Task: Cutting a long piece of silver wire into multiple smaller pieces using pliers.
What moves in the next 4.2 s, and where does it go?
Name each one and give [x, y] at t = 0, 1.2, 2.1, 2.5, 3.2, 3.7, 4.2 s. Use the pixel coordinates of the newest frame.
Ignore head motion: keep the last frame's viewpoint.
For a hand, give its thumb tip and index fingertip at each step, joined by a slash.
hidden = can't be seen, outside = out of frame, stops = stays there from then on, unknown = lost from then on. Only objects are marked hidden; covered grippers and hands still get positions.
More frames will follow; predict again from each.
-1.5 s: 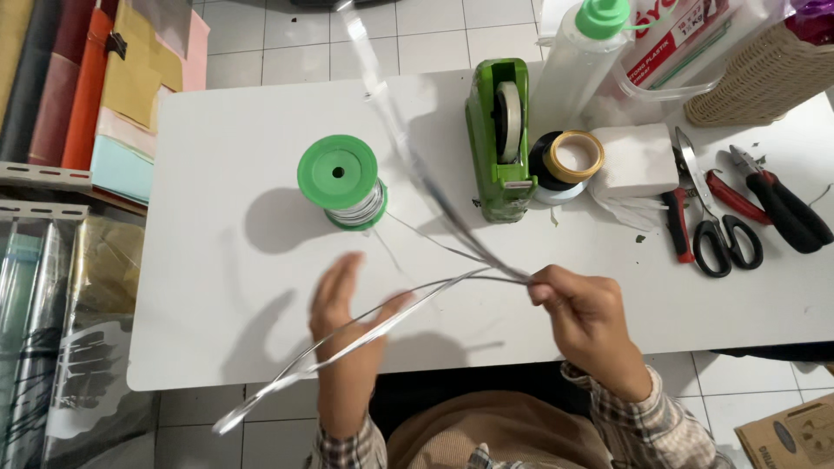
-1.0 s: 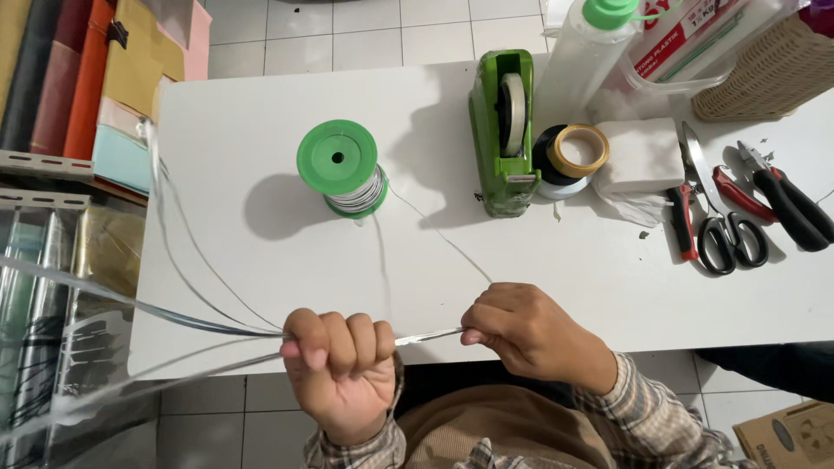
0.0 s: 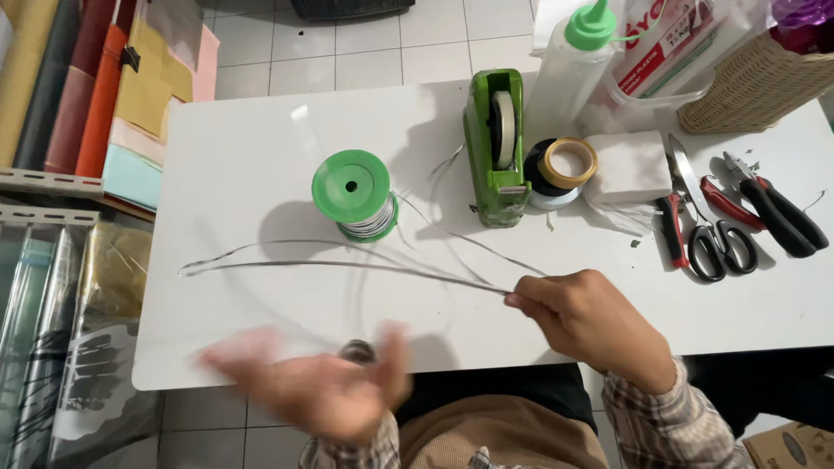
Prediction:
bundle of silver wire: [410, 270] [440, 306] [441, 311] [444, 316] [435, 303] [429, 304] [544, 297]
left hand: [377, 336]/[322, 363] [475, 330]/[499, 324] [496, 344]/[493, 365] [493, 347]/[504, 348] [491, 312]/[502, 327] [485, 315]/[493, 326] [489, 287]/[490, 288]
right hand: [525, 311]/[530, 319] [537, 370]/[537, 374] [521, 370]/[476, 307] [551, 363]/[538, 366] [528, 313]/[534, 302] [516, 317]/[489, 265] [640, 324]/[634, 344]

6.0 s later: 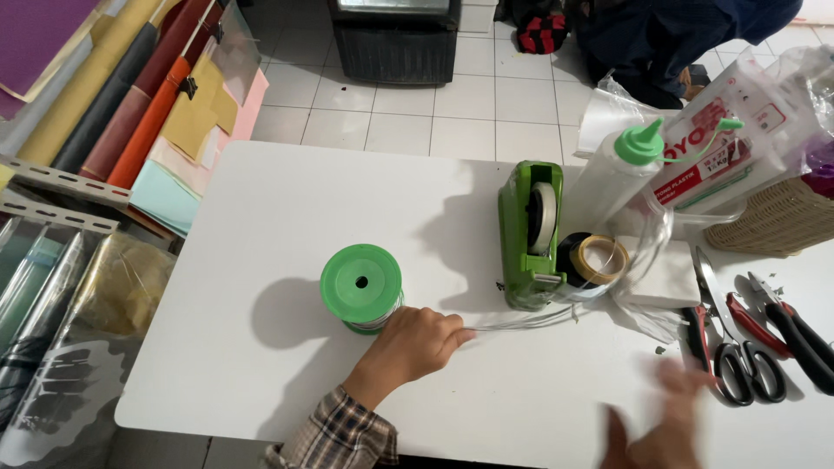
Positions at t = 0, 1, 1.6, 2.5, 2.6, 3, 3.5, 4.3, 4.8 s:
green spool of silver wire: [362, 287] [362, 287] [362, 287] [362, 287] [362, 287] [362, 287] [362, 287] [449, 333] [433, 368]
bundle of silver wire: [567, 313] [562, 237] [592, 243] [541, 242] [537, 240] [526, 239] [517, 237] [588, 214] [668, 202]
left hand: [472, 338]/[439, 350] [510, 242]/[511, 246] [526, 248]/[515, 255] [524, 245]/[494, 243] [519, 239]/[493, 240] [520, 236]/[489, 192] [519, 237]/[518, 214] [435, 385]/[480, 300] [387, 402]/[477, 408]
right hand: [551, 401]/[553, 372] [599, 267]/[582, 256] [619, 280]/[602, 269] [556, 270]/[539, 291] [554, 266]/[533, 281] [539, 266]/[519, 232] [516, 263]/[520, 298] [581, 197]/[570, 221] [680, 177]/[658, 200]

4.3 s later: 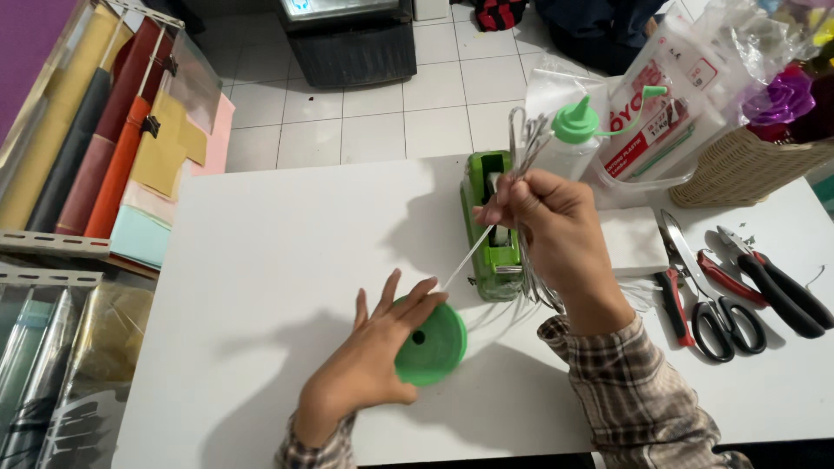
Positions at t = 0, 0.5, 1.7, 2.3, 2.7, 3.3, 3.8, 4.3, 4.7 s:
green spool of silver wire: [424, 340] [409, 378] [370, 341] [352, 301] stops
bundle of silver wire: [521, 208] [592, 187] [715, 238] [631, 296] [616, 255] [558, 255] [558, 259] [550, 241] [587, 362]
left hand: [411, 396]/[445, 304] [363, 422]/[451, 414] [374, 396]/[339, 407] [568, 407]/[524, 258] [548, 307]/[556, 314] [440, 332]/[428, 343] [434, 352]/[422, 364] [459, 341]/[442, 347] [474, 363]/[456, 365]
right hand: [512, 192]/[506, 217] [598, 160]/[582, 186] [796, 174]/[793, 167] [713, 244]/[706, 254] [678, 202]/[694, 198] [681, 177]/[647, 191] [683, 151]/[655, 210] [572, 388]/[527, 359] [480, 366]/[484, 363]

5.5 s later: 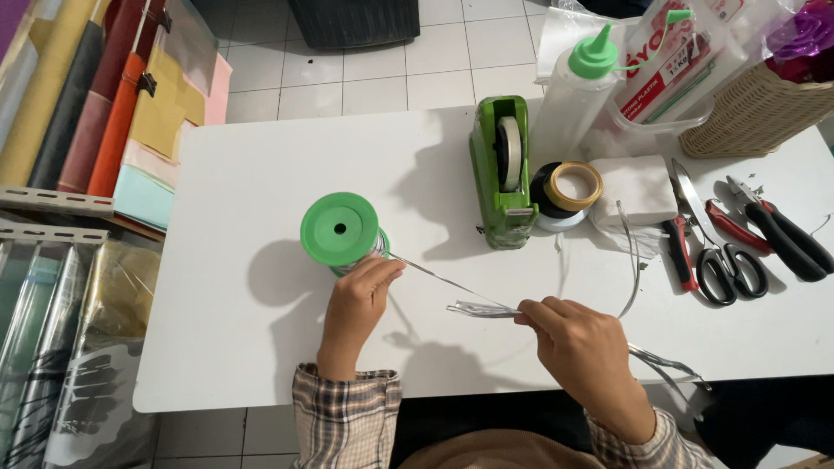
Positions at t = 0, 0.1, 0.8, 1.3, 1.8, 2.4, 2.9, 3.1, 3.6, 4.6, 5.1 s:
green spool of silver wire: [344, 233] [341, 225] [326, 234] [325, 241] [327, 248] stops
bundle of silver wire: [573, 328] [564, 334] [553, 358] [582, 348] [578, 333] [537, 385] [492, 382] [486, 380] [462, 396] [404, 396] [410, 396]
black-handled cutting pliers: [779, 231] [779, 231] [779, 231] [779, 231] [779, 231] [779, 231] [779, 231] [779, 231] [778, 231] [430, 326] [447, 316]
left hand: [399, 280]/[405, 272] [394, 279]/[391, 253] [326, 274]/[325, 239] [320, 277]/[318, 244] [360, 298]/[322, 259] [428, 335]/[442, 322] [402, 331]/[413, 331] [368, 323]/[376, 321] [360, 318]/[368, 312] [382, 331]/[383, 309] [394, 326]/[398, 306]
right hand: [531, 318]/[527, 328] [523, 326]/[523, 335] [532, 355]/[530, 363] [580, 341]/[565, 346] [567, 328]/[570, 339] [490, 370]/[497, 379] [481, 403]/[481, 365] [640, 310]/[664, 273] [759, 251]/[790, 233] [479, 346]/[429, 330] [497, 340]/[449, 313]

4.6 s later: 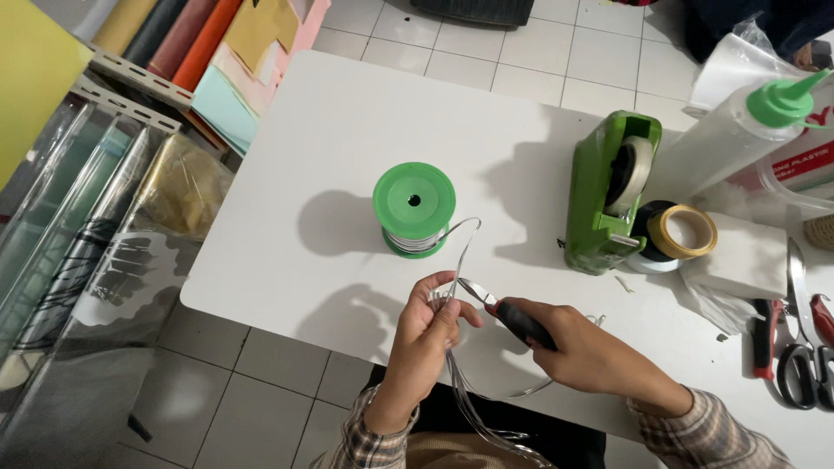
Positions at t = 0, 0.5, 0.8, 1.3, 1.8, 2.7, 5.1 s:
bundle of silver wire: [459, 378] [465, 380] [468, 384] [463, 386] [455, 388] [489, 348] [558, 143]
black-handled cutting pliers: [519, 320] [528, 317] [532, 320] [606, 311] [626, 321] [626, 321] hidden
right hand: [547, 357]/[496, 322] [563, 356]/[517, 313] [567, 359]/[525, 323] [591, 349]/[623, 301] [452, 444]/[474, 379] [604, 368]/[661, 301] unknown

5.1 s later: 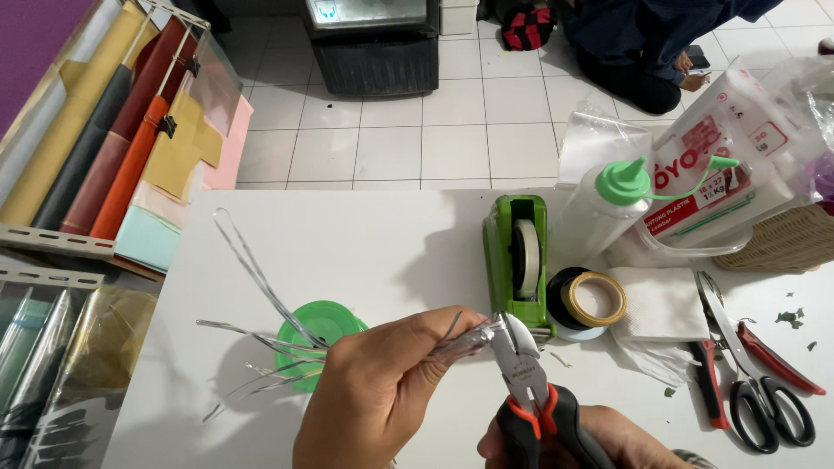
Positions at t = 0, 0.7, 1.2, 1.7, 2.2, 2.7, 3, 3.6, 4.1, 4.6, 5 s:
bundle of silver wire: [358, 352] [327, 348] [331, 347] [347, 344] [340, 311] [342, 306] [341, 305] [344, 301] [347, 307] [358, 313] [362, 325]
black-handled cutting pliers: hidden [576, 427] [539, 429] [539, 421] [530, 365] [556, 357] [542, 355] [545, 364] [559, 380] [467, 375] [462, 373]
left hand: [462, 353]/[478, 333] [441, 326]/[447, 293] [477, 335]/[477, 309] [488, 352]/[475, 341] [474, 298]/[464, 287] [456, 268]/[449, 251] [464, 268]/[469, 238] [481, 285]/[493, 256] [471, 290]/[483, 280] [434, 279]/[465, 293] [442, 306]/[464, 343]

